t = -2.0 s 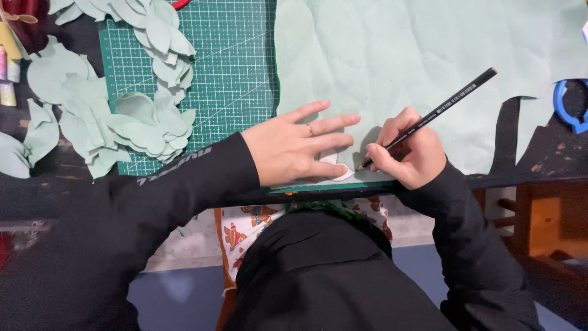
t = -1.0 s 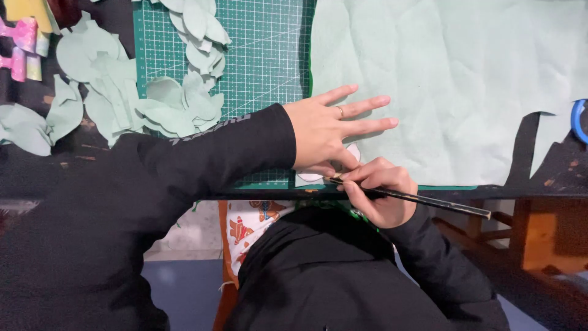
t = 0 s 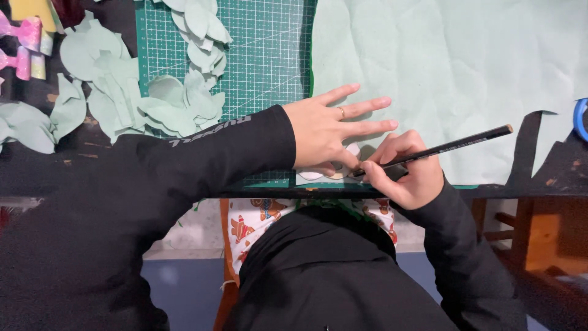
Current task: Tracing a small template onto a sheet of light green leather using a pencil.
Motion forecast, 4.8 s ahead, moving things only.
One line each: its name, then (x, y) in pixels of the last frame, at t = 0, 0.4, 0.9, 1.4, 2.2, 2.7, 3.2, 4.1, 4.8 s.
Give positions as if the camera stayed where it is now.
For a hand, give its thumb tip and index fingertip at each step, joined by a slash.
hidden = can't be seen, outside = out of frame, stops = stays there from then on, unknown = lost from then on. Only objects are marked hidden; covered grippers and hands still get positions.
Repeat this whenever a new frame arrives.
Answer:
black pencil: (432, 152) (450, 165) (413, 166) (411, 164) (402, 169) (396, 179) (386, 200) (459, 162) (399, 152)
left hand: (330, 177)/(352, 169) (331, 168)/(333, 163) (317, 178)/(325, 171) (316, 177)/(320, 170) (312, 179)/(315, 171) (313, 182)/(319, 172) (318, 178)/(320, 170) (309, 209)/(316, 172) (317, 210)/(317, 176)
right hand: (369, 165)/(390, 156) (387, 170)/(413, 161) (353, 168)/(374, 162) (351, 167)/(371, 161) (342, 173)/(363, 165) (335, 176)/(357, 170) (325, 183)/(342, 189) (395, 147)/(420, 140) (334, 153)/(355, 146)

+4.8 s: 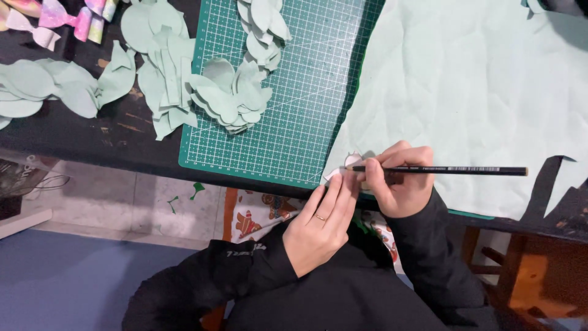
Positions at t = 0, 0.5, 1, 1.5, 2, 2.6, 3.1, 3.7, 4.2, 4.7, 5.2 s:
black pencil: (436, 170) (430, 178) (419, 175) (412, 174) (455, 152) (438, 173) (391, 155) (451, 172) (444, 156) (438, 160) (437, 165)
left hand: (343, 215)/(350, 181) (346, 221)/(352, 181) (349, 224)/(352, 183) (349, 223)/(351, 186) (354, 226)/(353, 186) (350, 221)/(356, 184) (351, 223)/(356, 184) (351, 222)/(355, 180) (350, 223)/(356, 185) (353, 226)/(356, 186) (355, 223)/(356, 186)
right hand: (369, 162)/(393, 158) (362, 165)/(374, 175) (355, 168)/(377, 163) (348, 174)/(368, 164) (385, 155)/(410, 146) (415, 143)/(406, 141) (355, 155)/(365, 144) (430, 145)/(406, 142) (378, 163)/(400, 154) (373, 163)/(395, 156) (373, 163)/(394, 155)

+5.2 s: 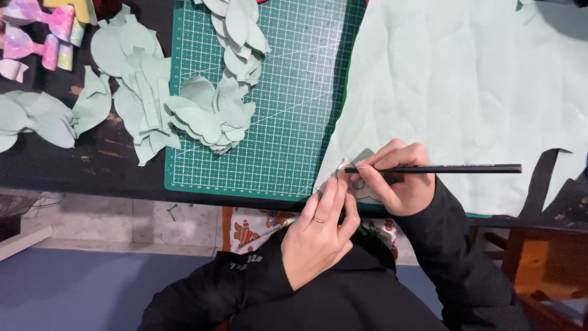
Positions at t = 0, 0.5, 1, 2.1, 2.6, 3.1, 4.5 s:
black pencil: (429, 169) (435, 171) (437, 172) (518, 241) (474, 286) (420, 287) (452, 228)
small white leaf-shaped template: (358, 190) (358, 190) (358, 190) (359, 199) (339, 278) (369, 252) (404, 202)
left hand: (349, 230)/(348, 193) (350, 226)/(347, 194) (349, 225)/(346, 192) (353, 206)/(346, 163) (307, 269)/(326, 272) (347, 257)/(353, 248) (359, 207)/(365, 206)
right hand: (363, 169)/(385, 160) (369, 162)/(392, 158) (372, 160)/(391, 153) (480, 202)/(497, 205) (476, 249)/(472, 236) (375, 259)/(385, 242) (429, 195)/(456, 168)

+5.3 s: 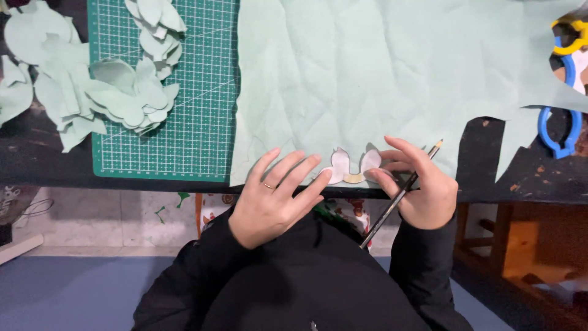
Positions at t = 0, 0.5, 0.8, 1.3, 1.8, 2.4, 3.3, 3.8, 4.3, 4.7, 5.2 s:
black pencil: (401, 194) (399, 190) (396, 185) (401, 182) (431, 195) (411, 171) (461, 196) (427, 150) (424, 154) (419, 160) (412, 163)
left hand: (315, 197)/(326, 171) (322, 198)/(326, 177) (333, 204)/(338, 173) (340, 214)/(345, 173) (348, 210)/(345, 176) (354, 217)/(348, 175) (349, 212)/(346, 174) (357, 216)/(347, 178) (357, 211)/(346, 175) (357, 213)/(346, 179) (346, 208)/(342, 185)
right hand: (372, 171)/(393, 135) (368, 175)/(387, 138) (366, 172)/(382, 146) (366, 172)/(385, 149) (396, 156)/(396, 144) (372, 160)/(383, 136) (451, 173)/(421, 163) (366, 147)/(389, 144) (364, 148)/(388, 145) (356, 154)/(379, 151) (349, 156)/(367, 156)

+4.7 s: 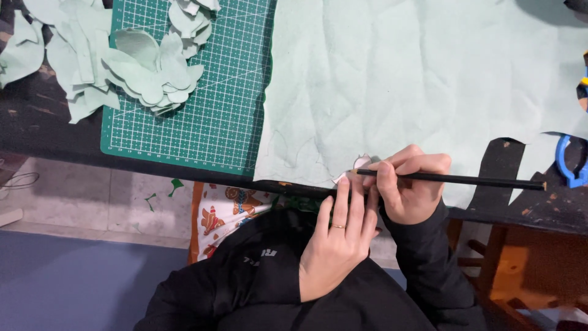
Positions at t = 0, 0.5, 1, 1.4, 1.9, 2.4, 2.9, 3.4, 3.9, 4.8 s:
black pencil: (447, 178) (439, 180) (434, 179) (437, 173) (433, 172) (435, 170) (429, 172) (480, 167) (449, 155) (455, 165)
left hand: (374, 224)/(367, 189) (364, 218)/(362, 194) (362, 219)/(363, 193) (364, 217)/(358, 196) (367, 218)/(362, 192) (367, 217)/(363, 191) (365, 217)/(362, 192) (376, 227)/(367, 184) (376, 228)/(366, 187) (366, 210)/(368, 192)
right hand: (382, 165)/(407, 165) (374, 167)/(393, 169) (369, 169)/(386, 170) (374, 165)/(397, 162) (371, 166)/(393, 163) (374, 166)/(394, 162) (366, 170)/(388, 165) (408, 156)/(436, 152) (381, 162)/(405, 155) (384, 160)/(409, 154)

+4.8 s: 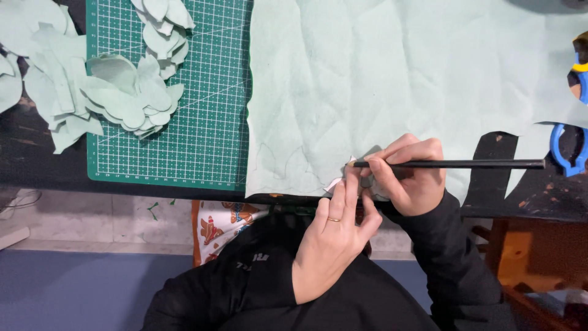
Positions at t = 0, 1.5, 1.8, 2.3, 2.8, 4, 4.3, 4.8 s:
black pencil: (445, 164) (487, 163) (463, 165) (465, 175) (453, 178) (453, 145) (455, 143) (453, 148)
left hand: (358, 213)/(360, 195) (366, 254)/(365, 190) (366, 252)/(367, 192) (362, 250)/(370, 192) (359, 246)/(369, 193) (357, 250)/(372, 197) stops
right hand: (374, 161)/(397, 154) (411, 171)/(436, 164) (393, 173)/(416, 168) (390, 177)/(413, 173) (380, 183)/(394, 192) (381, 160)/(403, 151) (382, 156)/(405, 148) (377, 153)/(401, 146)

